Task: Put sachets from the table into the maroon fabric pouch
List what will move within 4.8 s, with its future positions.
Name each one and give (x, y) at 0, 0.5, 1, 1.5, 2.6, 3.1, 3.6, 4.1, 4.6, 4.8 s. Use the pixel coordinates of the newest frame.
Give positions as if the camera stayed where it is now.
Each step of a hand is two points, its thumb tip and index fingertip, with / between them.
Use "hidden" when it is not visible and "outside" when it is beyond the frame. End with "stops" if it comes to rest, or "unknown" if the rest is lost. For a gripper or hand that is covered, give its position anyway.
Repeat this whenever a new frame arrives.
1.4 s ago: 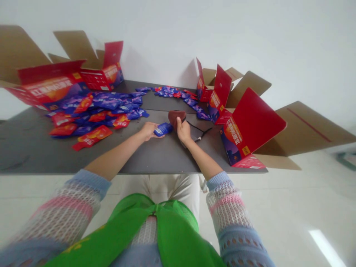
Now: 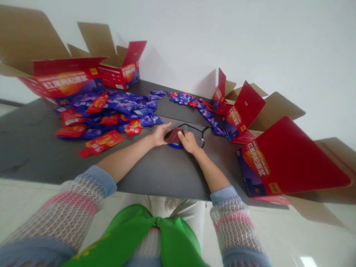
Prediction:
maroon and gray fabric pouch: (182, 136) (184, 139) (192, 139) (190, 144) (203, 136) (186, 148) (188, 146) (190, 144) (185, 153) (187, 166)
left hand: (171, 123)/(177, 130) (175, 134)/(177, 133) (175, 136)/(177, 133) (175, 138)/(180, 133) (175, 137)/(179, 134) stops
right hand: (177, 132)/(176, 139) (186, 126)/(186, 139) (194, 129)/(191, 138) (180, 137)/(186, 144) (212, 125)/(204, 131) (173, 148)/(173, 142) unknown

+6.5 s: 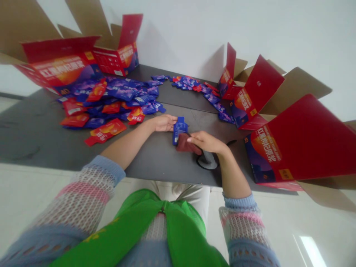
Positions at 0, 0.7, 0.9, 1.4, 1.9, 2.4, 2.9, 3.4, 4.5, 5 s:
maroon and gray fabric pouch: (196, 149) (197, 135) (197, 135) (185, 141) (193, 132) (191, 139) (180, 151) (205, 124) (185, 139) (189, 135)
blue sachet: (180, 131) (172, 136) (173, 137) (176, 128) (172, 136) (172, 136) (175, 130) (173, 133) (173, 134) (168, 140)
right hand: (186, 139)/(196, 144) (180, 132)/(181, 126) (178, 136)/(175, 127) (170, 150)/(170, 150) (200, 119)/(192, 118) (174, 147)/(172, 130) (170, 147)/(169, 148) (209, 117)/(206, 112) (176, 139)/(175, 140) (174, 138)/(169, 133)

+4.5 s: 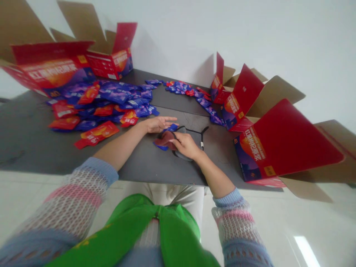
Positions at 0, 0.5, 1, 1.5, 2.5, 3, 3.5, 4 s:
maroon and gray fabric pouch: (178, 141) (181, 138) (187, 137) (194, 132) (188, 135) (187, 136) (184, 140) (182, 146)
blue sachet: (167, 136) (162, 142) (167, 139) (163, 132) (150, 111) hidden hidden hidden
left hand: (167, 130)/(177, 121) (166, 131)/(177, 122) (169, 130)/(176, 122) (168, 112)/(168, 111) (150, 115)/(154, 112) (157, 119)/(160, 118) (179, 119)/(180, 120) (202, 114)/(200, 100)
right hand: (169, 141)/(168, 142) (167, 140)/(163, 136) (195, 126)/(192, 124) (200, 122)/(198, 123) (186, 124)/(187, 129) (186, 125)/(187, 131) (186, 132)/(189, 139) (177, 131)/(180, 135)

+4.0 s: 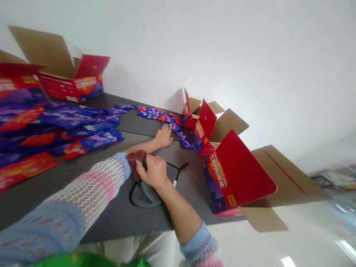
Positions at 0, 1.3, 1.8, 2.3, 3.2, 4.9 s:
maroon and gray fabric pouch: (144, 178) (145, 179) (150, 173) (152, 168) (156, 161) (147, 163)
blue sachet: (175, 128) (158, 135) (130, 159) (137, 165) (134, 167) (130, 171)
left hand: (173, 138)/(171, 125) (151, 136)/(156, 136) (123, 158)/(125, 160) (129, 189)/(131, 183) (132, 189)/(135, 178) (134, 180)/(131, 177)
right hand: (136, 161)/(142, 164) (133, 164)/(140, 165) (151, 152)/(152, 157) (128, 170)/(134, 160) (152, 154)/(147, 156) (129, 168)/(128, 159)

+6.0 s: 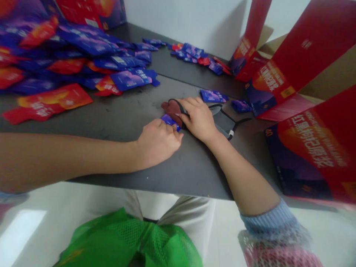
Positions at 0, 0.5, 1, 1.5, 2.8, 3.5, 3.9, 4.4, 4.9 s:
maroon and gray fabric pouch: (197, 117) (191, 117) (189, 119) (205, 114) (194, 116) (192, 114) (199, 113) (195, 115) (193, 114)
left hand: (180, 134)/(170, 134) (178, 134)/(169, 137) (173, 134)/(168, 142) (176, 136)/(169, 133) (179, 136)/(166, 136) (178, 135)/(168, 136) (184, 143)/(168, 135) (180, 137)/(166, 139) (179, 138)/(167, 137)
right hand: (178, 113)/(171, 102) (178, 114)/(164, 107) (173, 121)/(160, 114) (193, 109)/(183, 86) (176, 114)/(165, 111) (171, 119)/(163, 108) (188, 112)/(173, 104) (184, 118)/(167, 116) (183, 120)/(167, 117)

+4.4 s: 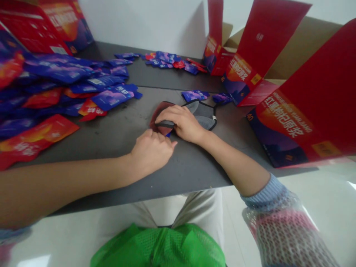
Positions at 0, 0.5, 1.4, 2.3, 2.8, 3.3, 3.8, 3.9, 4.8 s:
maroon and gray fabric pouch: (181, 117) (180, 116) (189, 106) (187, 114) (175, 124) (180, 120) (186, 116) (190, 116) (179, 124)
blue sachet: (166, 132) (166, 132) (164, 122) (161, 125) (165, 126) (166, 117) (162, 126) (162, 125) (164, 124)
right hand: (172, 122)/(156, 124) (172, 125)/(156, 125) (178, 101)/(174, 94) (173, 118)/(165, 114) (163, 129)/(151, 126) (165, 131)/(153, 125) (168, 121)/(161, 114) (170, 118)/(165, 111) (166, 132)/(152, 106)

